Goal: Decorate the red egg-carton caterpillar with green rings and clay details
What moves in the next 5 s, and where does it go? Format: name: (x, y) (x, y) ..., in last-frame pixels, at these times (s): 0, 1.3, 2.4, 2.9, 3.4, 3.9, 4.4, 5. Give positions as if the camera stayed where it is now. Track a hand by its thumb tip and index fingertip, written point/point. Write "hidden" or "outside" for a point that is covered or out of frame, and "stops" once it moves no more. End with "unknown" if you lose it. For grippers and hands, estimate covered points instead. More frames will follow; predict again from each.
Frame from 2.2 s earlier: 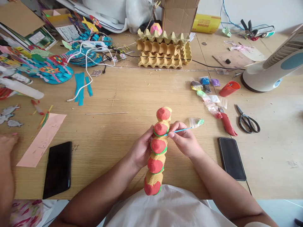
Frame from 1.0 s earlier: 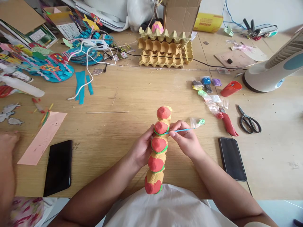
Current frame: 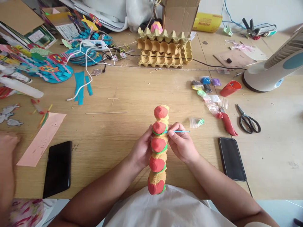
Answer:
thin blue modelling tool: (178, 132) (179, 134) (180, 134) (181, 134) (180, 136) stops
right hand: (170, 131)/(173, 134) (166, 133)/(171, 136) (167, 134)/(171, 137) (169, 134)/(173, 136) (169, 137)/(171, 138) stops

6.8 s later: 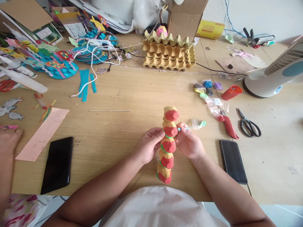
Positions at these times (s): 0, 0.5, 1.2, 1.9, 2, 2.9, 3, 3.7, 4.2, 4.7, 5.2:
red and yellow egg-carton caterpillar: (168, 146) (167, 147) (167, 144) (167, 144) (167, 144) (166, 140) (165, 139) (164, 140) (165, 141) (166, 142) (168, 143)
thin blue modelling tool: (184, 129) (183, 130) (184, 128) (185, 129) (185, 129) (188, 129) (187, 131) (188, 134) (190, 140) (187, 141) (188, 144)
left hand: (165, 131)/(167, 133) (163, 130)/(168, 135) (166, 135)/(167, 130) (166, 135)/(166, 133) (165, 134)/(165, 133) (162, 128)/(167, 130) (160, 126)/(163, 129) (160, 125)/(163, 129) (160, 127)/(164, 130) (161, 129)/(166, 131) (162, 130)/(166, 133)
right hand: (181, 126)/(182, 131) (181, 128)/(181, 132) (182, 126)/(182, 130) (182, 127)/(182, 130) (182, 127)/(182, 131) (184, 127)/(184, 131) (181, 130)/(183, 132) (177, 132)/(178, 133) (178, 135)/(177, 137) stops

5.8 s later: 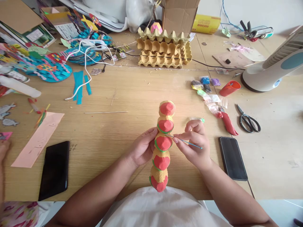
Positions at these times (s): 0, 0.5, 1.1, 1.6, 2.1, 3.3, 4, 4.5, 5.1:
thin blue modelling tool: (187, 142) (187, 140) (187, 139) (189, 139) (188, 139) (186, 141) (186, 142) (200, 128) (191, 138)
right hand: (175, 136)/(174, 138) (175, 135)/(175, 137) (176, 135)/(174, 137) (177, 134)/(175, 137) (176, 136)/(175, 138) (174, 135)/(174, 137) (174, 136)/(174, 139) (195, 123)/(185, 122) (182, 137)/(179, 140)

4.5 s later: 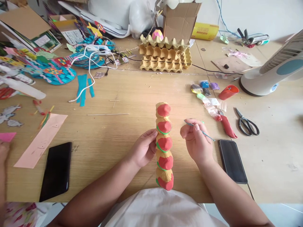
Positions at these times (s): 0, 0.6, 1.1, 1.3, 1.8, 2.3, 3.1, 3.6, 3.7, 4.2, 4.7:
red and yellow egg-carton caterpillar: (164, 144) (164, 148) (164, 148) (164, 148) (164, 148) (165, 148) (167, 147) (166, 147) (167, 147) (167, 148) (168, 150)
thin blue modelling tool: (200, 131) (191, 140) (187, 145) (186, 141) (187, 144) (187, 144) (186, 143) (185, 144) stops
left hand: (158, 130)/(160, 135) (159, 130)/(163, 135) (159, 130)/(164, 136) (159, 130)/(163, 136) (159, 131)/(164, 135) (160, 131)/(164, 136) (161, 134)/(162, 136) (162, 133)/(162, 136) (162, 134)/(163, 136) (163, 135)/(163, 138) (164, 136)/(164, 139)
right hand: (194, 125)/(185, 124) (182, 139)/(179, 142) (178, 142)/(173, 144) (177, 139)/(176, 141) (175, 139)/(173, 139) (174, 140)/(173, 140) (175, 138)/(174, 138) (175, 140)/(175, 141) stops

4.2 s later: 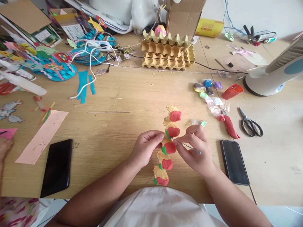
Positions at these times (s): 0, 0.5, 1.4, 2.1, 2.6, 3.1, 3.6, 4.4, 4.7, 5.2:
thin blue modelling tool: (187, 146) (185, 145) (185, 142) (188, 144) (187, 147) (187, 143) (188, 147) (192, 131) (184, 139) (186, 140)
left hand: (165, 134)/(165, 137) (166, 135)/(166, 138) (167, 135)/(168, 139) (166, 135)/(168, 137) (165, 135)/(167, 137) (166, 136)/(167, 138) (166, 135)/(167, 139) (160, 129)/(162, 135) (164, 130)/(167, 136) (165, 132)/(167, 140)
right hand: (178, 139)/(177, 142) (178, 138)/(178, 142) (177, 136)/(179, 141) (179, 139)/(182, 144) (178, 140)/(180, 145) (178, 138)/(182, 143) (177, 139)/(181, 144) (186, 124)/(179, 126) (174, 137)/(170, 135) (177, 136)/(174, 137)

